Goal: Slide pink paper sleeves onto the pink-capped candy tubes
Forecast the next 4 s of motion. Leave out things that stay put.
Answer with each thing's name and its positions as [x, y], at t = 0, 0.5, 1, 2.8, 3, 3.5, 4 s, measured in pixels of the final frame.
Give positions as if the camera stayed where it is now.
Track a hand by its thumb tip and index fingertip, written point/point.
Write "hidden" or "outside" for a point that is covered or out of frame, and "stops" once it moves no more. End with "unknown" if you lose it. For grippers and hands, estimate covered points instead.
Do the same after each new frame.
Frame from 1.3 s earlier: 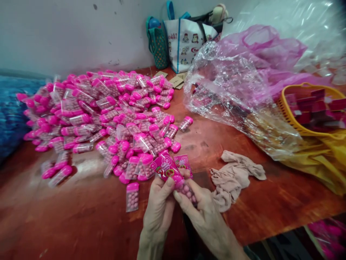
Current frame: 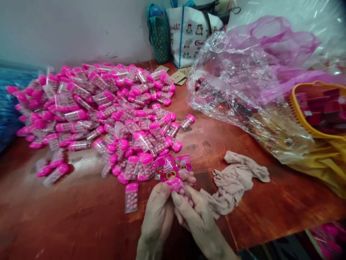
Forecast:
pink-capped candy tube: [180, 191] [180, 195] [172, 205] [167, 201] [167, 203] [167, 203] [169, 200]
pink printed paper sleeve: [168, 170] [168, 173] [164, 181] [161, 188] stops
left hand: [171, 182]/[183, 180] [172, 186]/[182, 179] [166, 183]/[174, 183] [153, 178]/[152, 181] [152, 180]/[151, 184] [152, 179]/[149, 185] [153, 178]/[151, 181]
right hand: [175, 193]/[173, 201] [177, 196]/[178, 212] [168, 210]/[164, 192] [163, 207]/[165, 212] [162, 205]/[164, 218] [162, 207]/[169, 223] [164, 201]/[169, 216]

